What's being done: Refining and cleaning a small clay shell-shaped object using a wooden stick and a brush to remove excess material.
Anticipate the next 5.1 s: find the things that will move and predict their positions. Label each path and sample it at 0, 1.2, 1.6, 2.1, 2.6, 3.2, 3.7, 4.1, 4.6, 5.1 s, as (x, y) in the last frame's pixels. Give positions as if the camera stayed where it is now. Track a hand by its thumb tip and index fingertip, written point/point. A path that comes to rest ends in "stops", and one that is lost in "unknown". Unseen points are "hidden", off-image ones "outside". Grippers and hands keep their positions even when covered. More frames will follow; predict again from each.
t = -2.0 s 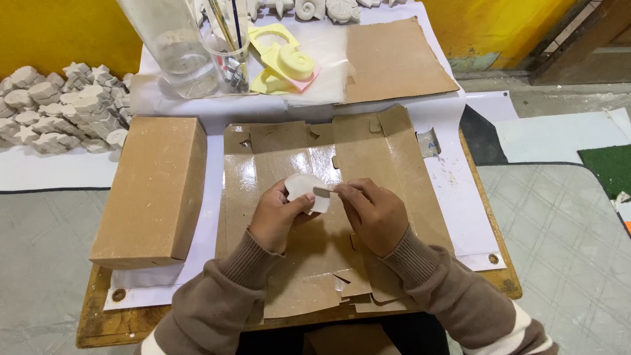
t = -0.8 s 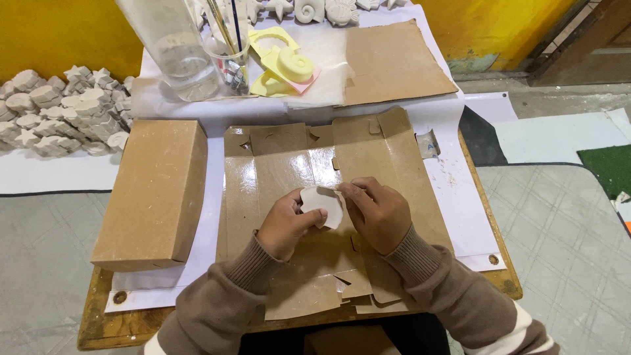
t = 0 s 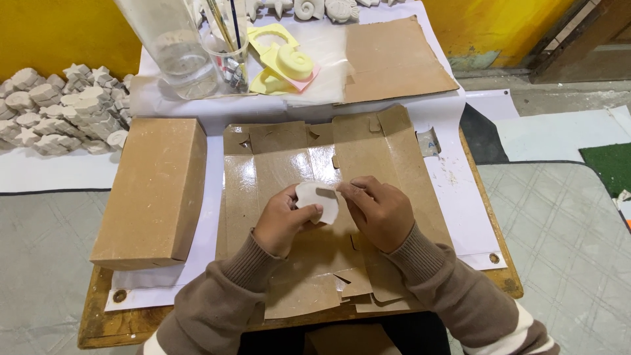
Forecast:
white clay scallop shell: (317, 201) (316, 202) (316, 204) (322, 210) (316, 203) (317, 203) (307, 196) (313, 200) (303, 195) (316, 208)
left hand: (323, 209)/(317, 189) (321, 208)/(318, 190) (321, 211)/(319, 193) (327, 218)/(325, 199) (321, 212)/(319, 194) (324, 210)/(320, 191) (314, 202)/(310, 184) (319, 210)/(311, 182) (309, 188)/(308, 175) (327, 210)/(325, 190)
right hand: (347, 192)/(341, 186) (346, 193)/(340, 189) (347, 193)/(339, 188) (345, 193)/(338, 189) (345, 193)/(338, 190) (345, 192)/(339, 188) (343, 197)/(336, 193) (355, 184)/(350, 180) (358, 183)/(351, 180) (346, 189)/(338, 185)

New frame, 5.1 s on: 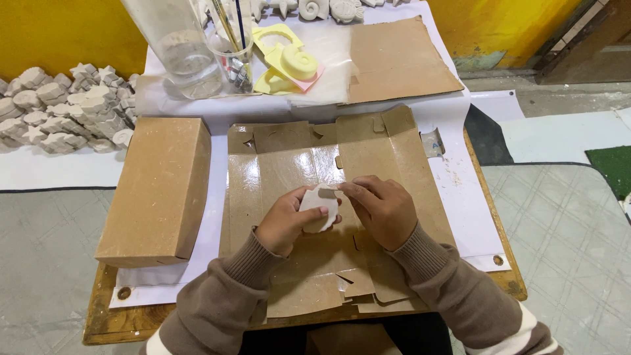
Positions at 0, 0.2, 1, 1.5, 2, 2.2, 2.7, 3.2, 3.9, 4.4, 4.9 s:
left hand: (330, 211)/(328, 190) (324, 204)/(320, 183) (323, 207)/(319, 185) (329, 212)/(325, 189) (325, 207)/(319, 182) (331, 211)/(326, 188) (321, 203)/(314, 180) (322, 204)/(316, 182) (328, 213)/(324, 189) (331, 215)/(327, 191) (332, 217)/(328, 196)

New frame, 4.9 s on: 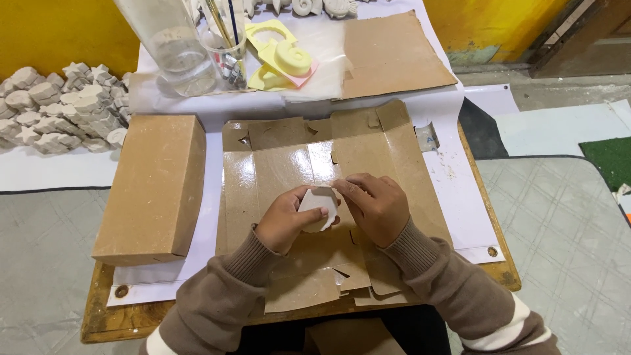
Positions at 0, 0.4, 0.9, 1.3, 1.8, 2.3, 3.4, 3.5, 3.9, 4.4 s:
white clay scallop shell: (317, 208) (316, 206) (310, 195) (312, 197) (303, 195) (310, 201) (307, 198) (304, 195) (301, 188) (294, 187)
small flat wooden stick: (327, 184) (327, 184) (341, 171) (335, 176) (328, 183) (329, 196) (328, 183) (327, 186) (323, 188) (315, 202)
left hand: (328, 211)/(325, 191) (326, 211)/(323, 189) (317, 195)/(318, 177) (309, 185)/(322, 176) (298, 183)/(313, 175) (306, 192)/(321, 185) (313, 200)/(313, 178) (310, 197)/(309, 175) (295, 184)/(294, 167) (289, 184)/(278, 169)
right hand: (344, 188)/(335, 183) (343, 188)/(333, 182) (357, 177)/(348, 171) (354, 184)/(344, 176) (351, 183)/(338, 179) (344, 191)/(347, 185) (341, 187)/(337, 184) (341, 187)/(336, 184) (337, 192)/(333, 188) (327, 208)/(323, 202)

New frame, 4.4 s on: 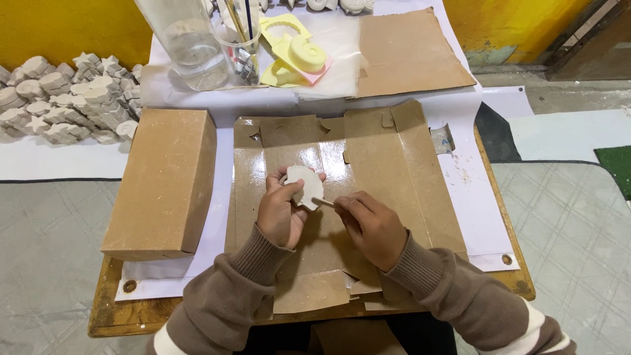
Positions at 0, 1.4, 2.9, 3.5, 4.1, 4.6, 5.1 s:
white clay scallop shell: (305, 187) (319, 198) (345, 188) (333, 203) (346, 223) stops
small flat wooden stick: (326, 203) (461, 166) (390, 170) (380, 181) (363, 205) (357, 208) (357, 205)
left hand: (300, 184)/(289, 168) (313, 180)/(313, 169) (353, 206)/(342, 184) (341, 216)/(326, 196) (347, 226)/(340, 200) (350, 228)/(348, 205) (348, 223)/(347, 202)
right hand: (338, 210)/(335, 203) (472, 175)/(468, 159) (358, 183)/(356, 180) (384, 186)/(374, 182) (377, 200)/(372, 198) (373, 206)/(366, 204) (375, 203)/(368, 203)

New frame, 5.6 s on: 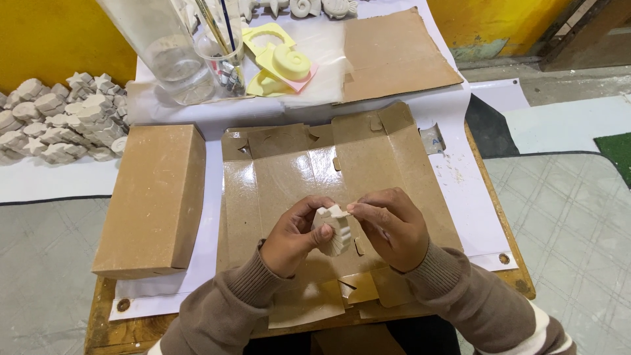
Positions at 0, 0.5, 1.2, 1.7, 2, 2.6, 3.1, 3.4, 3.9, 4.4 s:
white clay scallop shell: (331, 230) (330, 229) (328, 225) (327, 221) (326, 220) (321, 217) (325, 220) (324, 222) (322, 218) (315, 215)
small flat wooden stick: (342, 213) (341, 214) (341, 219) (339, 217) (338, 219) (335, 225) (337, 222) (336, 219) (334, 220) (330, 226)
left hand: (334, 227)/(332, 205) (334, 225)/(333, 204) (325, 218)/(327, 201) (322, 216)/(324, 199) (319, 213)/(323, 197) (315, 210)/(318, 194) (319, 214)/(323, 198) (321, 214)/(326, 200) (317, 210)/(321, 199) (313, 208)/(316, 195)
right hand: (360, 209)/(350, 210) (359, 209)/(350, 210) (359, 213)/(349, 213) (358, 212)/(348, 212) (356, 214)/(346, 214) (352, 218)/(343, 219) (354, 216)/(343, 215) (352, 215)/(343, 213) (350, 218)/(340, 214) (343, 227)/(339, 218)

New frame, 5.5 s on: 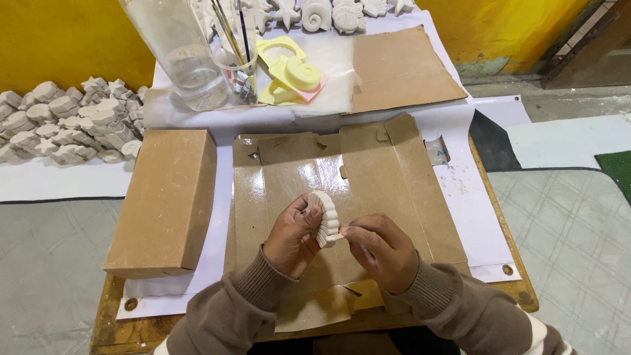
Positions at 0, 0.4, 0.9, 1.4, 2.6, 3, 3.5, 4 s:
white clay scallop shell: (323, 218) (322, 217) (317, 210) (337, 210) (334, 230) (339, 235) (330, 224) (332, 222)
small flat wooden stick: (336, 237) (335, 238) (345, 235) (385, 208) (367, 210) (353, 221) stops
left hand: (319, 207)/(323, 198) (319, 206)/(321, 198) (313, 201)/(314, 192) (344, 222)/(325, 197) (334, 229)/(334, 203) (341, 237)/(343, 207) (330, 223)/(332, 200) (331, 221)/(332, 198)
right hand: (348, 235)/(347, 231) (346, 239)/(345, 233) (356, 241)/(352, 236) (350, 219)/(350, 203) (375, 211)/(357, 196) (367, 219)/(354, 211) (368, 219)/(356, 217) (367, 220)/(355, 217)

